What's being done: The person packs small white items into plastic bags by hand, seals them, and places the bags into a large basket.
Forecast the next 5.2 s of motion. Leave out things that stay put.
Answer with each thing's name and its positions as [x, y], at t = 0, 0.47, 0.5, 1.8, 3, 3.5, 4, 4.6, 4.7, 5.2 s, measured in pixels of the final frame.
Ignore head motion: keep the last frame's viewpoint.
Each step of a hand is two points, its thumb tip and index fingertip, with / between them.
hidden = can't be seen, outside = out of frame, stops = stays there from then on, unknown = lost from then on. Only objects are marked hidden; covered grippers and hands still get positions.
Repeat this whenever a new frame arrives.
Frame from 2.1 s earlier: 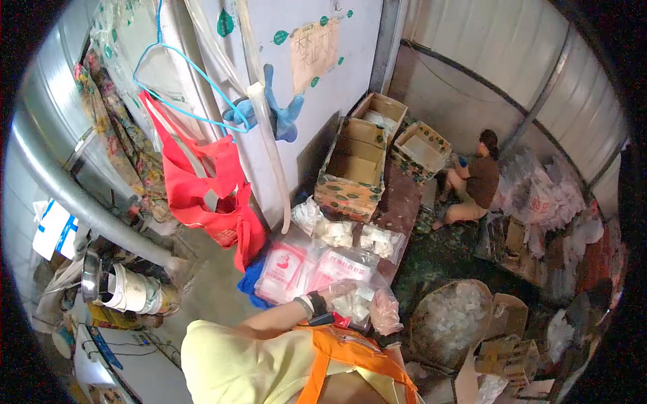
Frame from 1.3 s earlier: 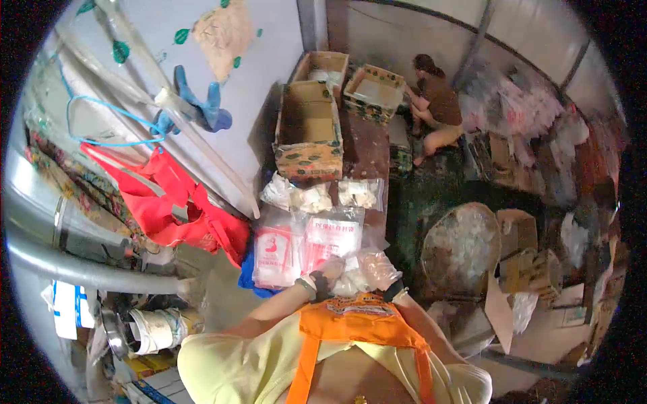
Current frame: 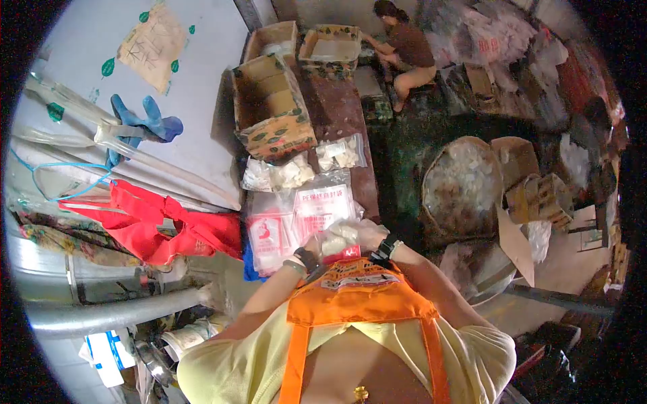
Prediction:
clear zip bag filled with white pieces: [339, 242] [341, 237] [341, 236] [345, 221] [373, 223] [373, 221] [359, 225] stops
left hand: [338, 241]/[345, 238] [328, 242]/[330, 238] [329, 242]/[331, 239] [322, 227]/[318, 225] [352, 232]/[353, 221] [352, 233]/[347, 227] [355, 235]/[358, 227] [353, 227]/[354, 223] [357, 227]/[356, 224] [359, 229]/[354, 228]
right hand: [341, 245]/[333, 231] [347, 235]/[340, 228] [349, 235]/[341, 228] [371, 218]/[376, 223] [397, 220]/[395, 222] [396, 217]/[398, 210] [368, 232]/[362, 223] [371, 231]/[373, 223] [366, 225]/[372, 222] [368, 227]/[371, 226]

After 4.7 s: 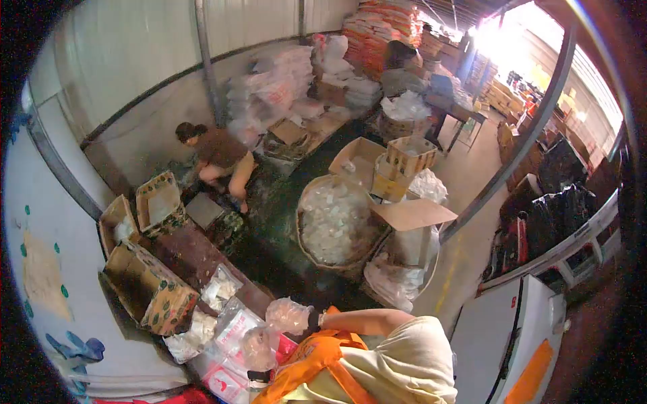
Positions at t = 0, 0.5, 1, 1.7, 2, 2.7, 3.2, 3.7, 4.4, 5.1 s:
right hand: [271, 327]/[274, 322] [278, 325]/[280, 322] [280, 328]/[284, 328] [273, 331]/[268, 329] [277, 325]/[274, 322] [288, 311]/[287, 310] [292, 312]/[287, 312] [288, 309]/[283, 310] [284, 310]/[284, 310] [282, 320]/[277, 318]

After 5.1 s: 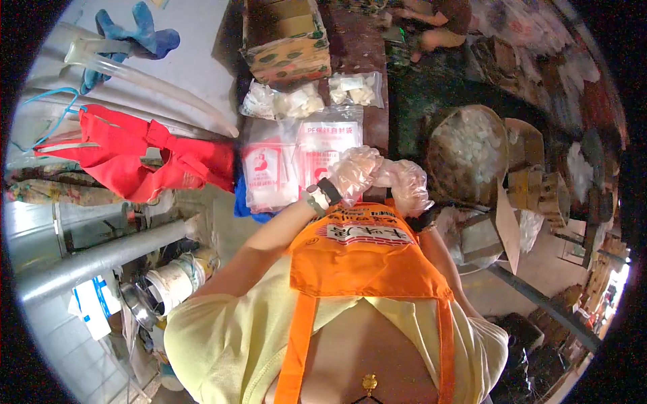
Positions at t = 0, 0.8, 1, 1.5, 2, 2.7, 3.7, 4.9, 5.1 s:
clear zip bag filled with white pieces: [385, 173] [388, 173] [389, 174] [384, 170] [379, 166] [311, 93] [316, 93] stops
empty clear zip bag: hidden hidden hidden hidden hidden hidden [271, 150] [363, 147] [365, 147]
left hand: [374, 175]/[378, 161] [387, 177]/[381, 172] [383, 174]/[378, 169] [371, 169]/[373, 157] [365, 160]/[362, 152] [288, 96]/[286, 93] [272, 138]/[272, 134] [350, 156]/[355, 143] [351, 159]/[361, 141]
right hand: [394, 176]/[392, 169] [404, 180]/[402, 174] [410, 180]/[407, 175] [406, 170]/[405, 164] [403, 166]/[401, 167] [348, 74]/[347, 73] [396, 141]/[394, 142] [369, 152]/[361, 151] [377, 153]/[365, 150]

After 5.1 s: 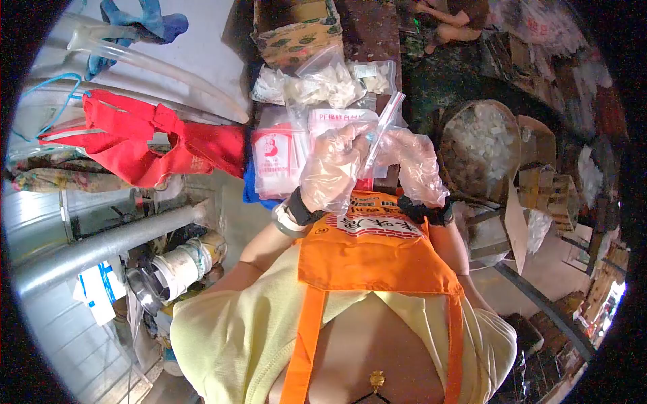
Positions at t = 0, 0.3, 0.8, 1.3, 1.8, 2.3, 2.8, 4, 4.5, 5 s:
left hand: [364, 147]/[374, 129] [363, 144]/[373, 128] [364, 143]/[372, 131] [366, 144]/[377, 129] [364, 144]/[374, 128] [364, 145]/[375, 128] [367, 146]/[375, 128] [366, 154]/[368, 144] [377, 147]/[380, 140] [379, 149]/[376, 136]
right hand: [390, 142]/[378, 138] [392, 141]/[380, 136] [389, 140]/[378, 137] [391, 140]/[380, 137] [389, 141]/[379, 137] [386, 139]/[376, 141] [390, 133]/[379, 140] [381, 153]/[386, 152] [374, 151]/[373, 145] [385, 150]/[384, 139]

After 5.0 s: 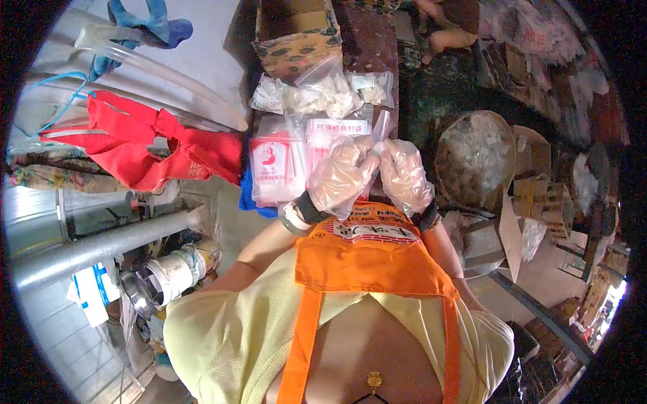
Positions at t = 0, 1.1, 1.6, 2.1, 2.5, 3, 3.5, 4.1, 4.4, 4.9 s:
empty clear zip bag: [378, 143] [387, 144] [399, 139] [390, 143] [368, 152] [385, 151] [388, 158] [378, 123] [370, 121] [349, 121]
left hand: [376, 160]/[373, 147] [381, 159]/[378, 161] [389, 164]/[384, 150] [384, 157]/[383, 131] [367, 143]/[362, 119] [381, 163]/[384, 142] [364, 155]/[362, 145] [364, 160]/[361, 152] [348, 144]/[343, 130] [342, 143]/[335, 140]
right hand: [381, 160]/[380, 150] [395, 139]/[399, 149] [400, 141]/[397, 148] [391, 148]/[393, 146] [407, 135]/[403, 148] [391, 150]/[391, 147] [403, 154]/[408, 142] [391, 140]/[390, 130] [405, 135]/[409, 119] [382, 138]/[388, 117]

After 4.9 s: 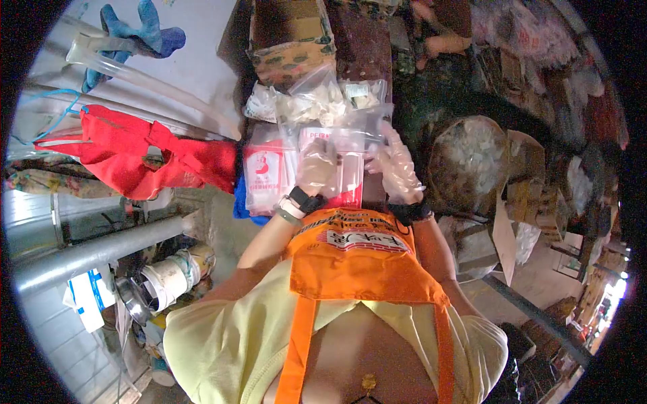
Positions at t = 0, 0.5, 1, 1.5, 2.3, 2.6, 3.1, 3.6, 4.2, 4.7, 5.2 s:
empty clear zip bag: [342, 131] [313, 142] [313, 139] [321, 139] [325, 156] [325, 153] [334, 152] [337, 145] [353, 135] [350, 138] [347, 147]
labeled small packet of white pieces: [363, 96] [364, 94] [388, 84] [390, 152] [368, 183] [373, 175] [384, 191] [374, 175] [379, 171] [375, 178] [371, 186]
left hand: [335, 153]/[328, 150] [302, 141]/[295, 149] [303, 136]/[296, 143] [320, 148]/[318, 137] [317, 158]/[308, 156] [319, 152]/[310, 154] [332, 146]/[321, 151] [337, 157]/[332, 151] [357, 172]/[353, 167] [357, 173]/[356, 162] [359, 168]/[355, 163]
right hand: [375, 149]/[382, 127] [362, 119]/[363, 115] [397, 84]/[398, 87] [436, 137]/[421, 130] [374, 181]/[368, 173] [375, 173]/[369, 167] [394, 158]/[368, 163] [385, 148]/[364, 154] [398, 155]/[381, 147] [384, 157]/[374, 151] [367, 173]/[368, 145]

